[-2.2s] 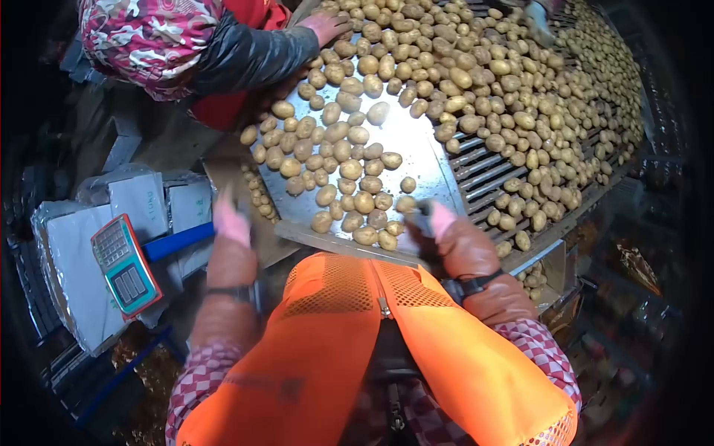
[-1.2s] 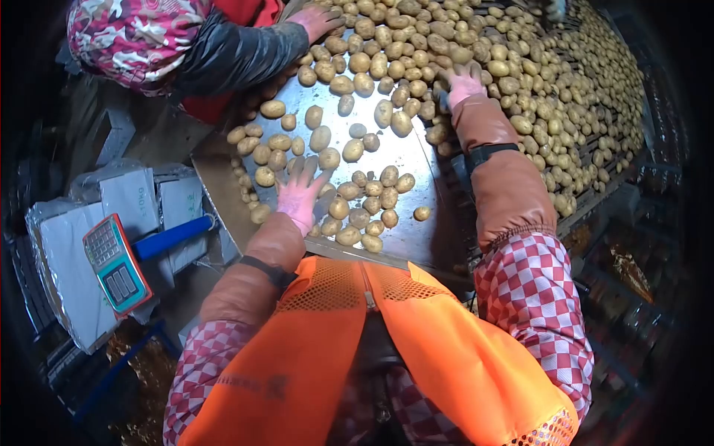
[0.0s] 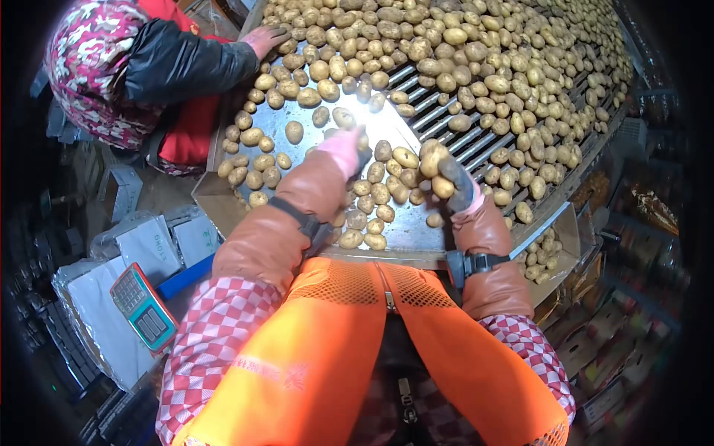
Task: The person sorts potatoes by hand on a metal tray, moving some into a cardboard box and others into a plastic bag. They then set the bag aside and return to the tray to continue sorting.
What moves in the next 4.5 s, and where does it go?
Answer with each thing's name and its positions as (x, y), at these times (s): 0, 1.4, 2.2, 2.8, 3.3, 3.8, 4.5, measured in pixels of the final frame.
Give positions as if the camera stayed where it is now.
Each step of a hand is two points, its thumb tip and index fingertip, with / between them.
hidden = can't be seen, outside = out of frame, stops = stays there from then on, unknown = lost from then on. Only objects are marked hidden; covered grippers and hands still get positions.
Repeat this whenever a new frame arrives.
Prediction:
small round potato: (434, 220) (434, 220) (434, 220) (434, 220) (434, 220) (447, 228) (470, 243)
left hand: (359, 145)/(360, 131) (339, 215)/(334, 186) (351, 211)/(360, 189) (409, 199)/(402, 190) (216, 286)/(206, 289) (315, 209)/(316, 188) (370, 179)/(359, 162)
right hand: (443, 164)/(424, 163) (443, 103)/(435, 90) (422, 117)/(416, 106) (534, 183)/(524, 168) (435, 218)/(432, 210) (421, 245)/(417, 242) (489, 231)/(474, 214)

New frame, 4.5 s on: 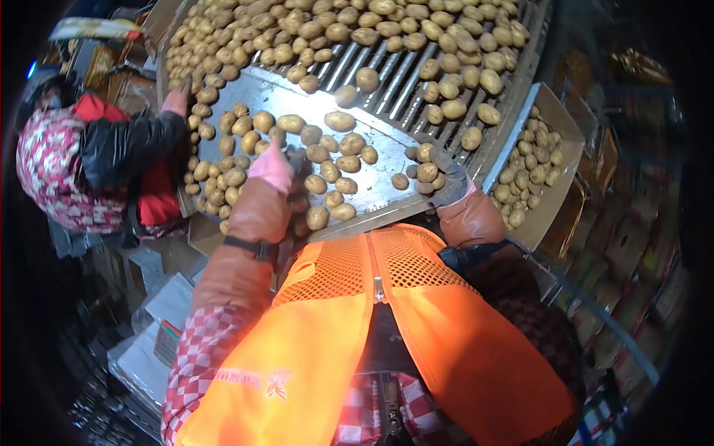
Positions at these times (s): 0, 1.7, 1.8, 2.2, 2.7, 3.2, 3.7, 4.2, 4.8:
left hand: (303, 157)/(288, 148) (238, 172)/(228, 161) (243, 184)/(229, 171) (318, 215)/(297, 181) (279, 210)/(252, 190) (262, 144)/(249, 124) (285, 223)/(277, 204) (261, 220)/(249, 208) (263, 166)/(258, 156)
right hand: (437, 149)/(416, 139) (575, 151)/(576, 140) (555, 139)/(546, 125) (367, 113)/(361, 105) (313, 167)/(304, 140) (363, 146)/(363, 132) (375, 160)/(379, 136) (283, 153)/(278, 141) (275, 145)/(273, 143)

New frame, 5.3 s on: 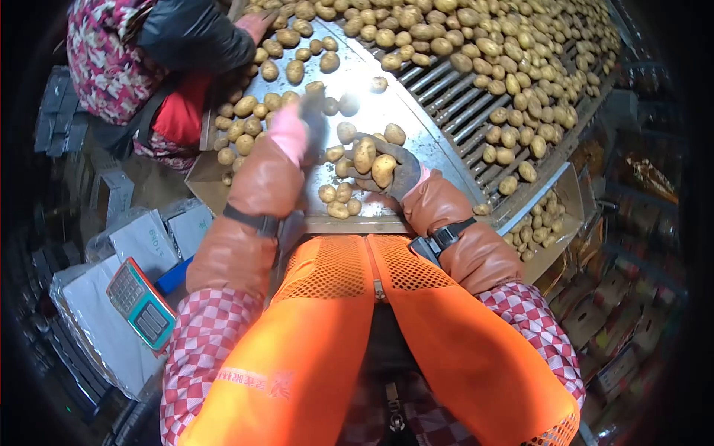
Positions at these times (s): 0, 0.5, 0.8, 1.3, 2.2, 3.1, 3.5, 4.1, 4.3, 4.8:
oval yellow potato: (383, 169) (403, 162) (481, 191) hidden hidden hidden hidden hidden hidden hidden
handful of large potatoes: hidden hidden hidden hidden hidden (405, 169) (416, 148) (424, 137) (433, 145) (477, 162)
left hand: (323, 103)/(322, 93) (341, 177)/(339, 148) (337, 180)/(337, 152) (335, 190)/(336, 167) (255, 107)/(253, 98) (336, 94)/(334, 86) (291, 44)/(295, 24) (396, 127)/(385, 105) (416, 144)/(407, 128) (384, 96)/(370, 71)
right hand: (370, 169)/(355, 141) (390, 163)/(383, 141) (497, 176)/(475, 172) (483, 160)/(463, 154) (338, 172)/(337, 155) (396, 153)/(385, 131) (416, 140)/(403, 126) (429, 128)/(409, 120) (437, 144)/(424, 126) (498, 141)/(492, 155)

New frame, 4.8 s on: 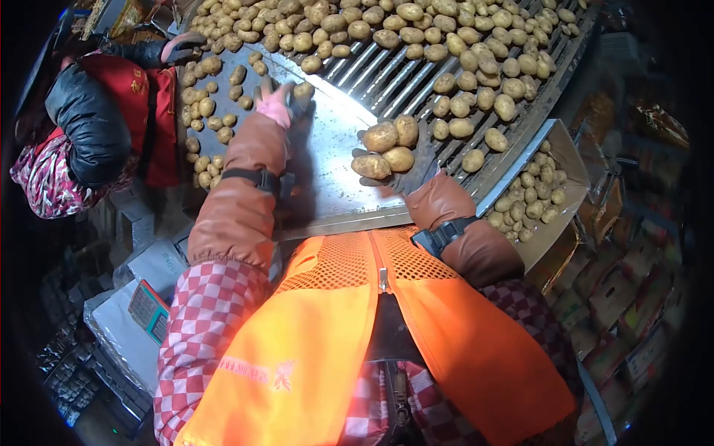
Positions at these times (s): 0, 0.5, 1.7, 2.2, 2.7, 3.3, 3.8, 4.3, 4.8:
handful of large potatoes: (386, 148) (451, 155) hidden hidden hidden hidden hidden hidden hidden
small yellow potato: hidden hidden (489, 167) (533, 190) (377, 154) (311, 179) (303, 138) hidden hidden
left hand: (307, 101)/(290, 82) (423, 168)/(417, 140) (457, 167)/(454, 155) (321, 178)/(321, 147) (292, 196)/(277, 173) (218, 158)/(215, 148) (256, 180)/(248, 163) (272, 226)/(269, 202) (241, 146)/(227, 134)
right hand: (410, 117)/(403, 135) (492, 145)/(457, 136) (513, 193)/(493, 165) (546, 186)/(523, 183) (375, 156)/(376, 143) (313, 185)/(317, 162) (308, 143)/(306, 130) (261, 142)/(255, 138) (295, 128)/(274, 132)

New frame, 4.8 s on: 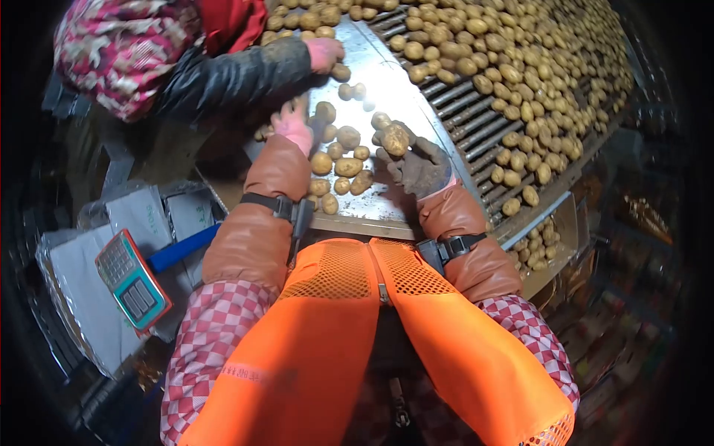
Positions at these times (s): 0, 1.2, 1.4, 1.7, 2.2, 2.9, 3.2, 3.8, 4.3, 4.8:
blemished potato: (394, 139) (480, 205) (470, 203) (431, 168) (382, 167) (417, 192) (423, 229) (481, 240) hidden hidden
long brown potato: hidden (365, 183) (365, 183) (365, 183) (365, 183) (365, 183) (365, 183) (368, 165) (371, 153) (481, 232)
left hand: (325, 117)/(309, 97) (350, 184)/(354, 157) (315, 184)/(309, 163) (303, 193)/(301, 175) (318, 153)/(325, 144) (356, 167)/(361, 161) (370, 169)/(366, 160) (385, 184)/(377, 189) (372, 168)/(367, 161) (470, 242)/(486, 215)
right hand: (424, 129)/(391, 121) (493, 194)/(478, 186) (481, 187)/(465, 183) (423, 153)/(419, 148) (389, 171)/(392, 151) (414, 170)/(401, 168) (413, 217)/(401, 192) (486, 226)/(471, 210) (513, 320)/(513, 312) (493, 240)/(478, 218)

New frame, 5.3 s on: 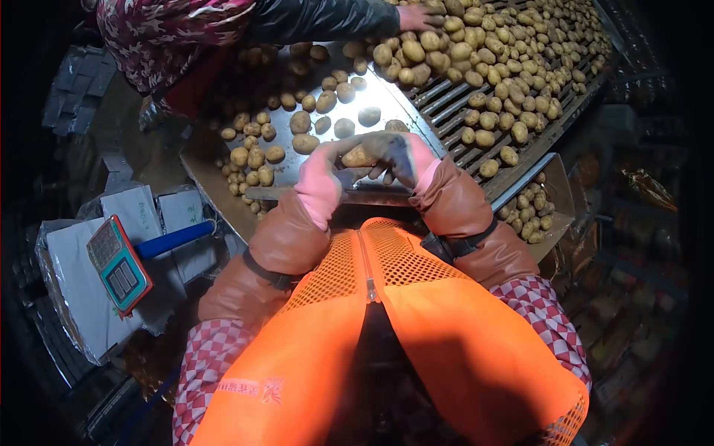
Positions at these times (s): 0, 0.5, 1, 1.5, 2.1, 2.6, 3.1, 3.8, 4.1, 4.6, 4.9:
long brown potato: (359, 156) (327, 152) hidden hidden hidden hidden hidden hidden hidden hidden hidden
oval potato: hidden hidden (375, 141) (388, 94) (344, 87) (320, 63) (533, 244) hidden hidden hidden hidden
round brown potato: hidden hidden hidden hidden hidden hidden (369, 92) (369, 92) (369, 92) (405, 119) (436, 146)
left hand: (361, 166)/(361, 139) (325, 164)/(322, 135) (296, 169)/(289, 138) (292, 161)/(286, 136) (285, 162)/(281, 140) (285, 156)/(280, 139) (275, 69)/(268, 69) (285, 131)/(279, 114) (317, 74)/(324, 60) (388, 102)/(390, 72) (290, 94)/(280, 68)
right hand: (367, 145)/(359, 147) (352, 142)/(350, 147) (383, 136)/(390, 120) (381, 85)/(382, 79) (339, 91)/(336, 72) (314, 77)/(323, 75) (526, 228)/(526, 227) (448, 144)/(441, 144) (382, 154)/(380, 145) (386, 130)/(371, 115) (418, 136)/(417, 124)

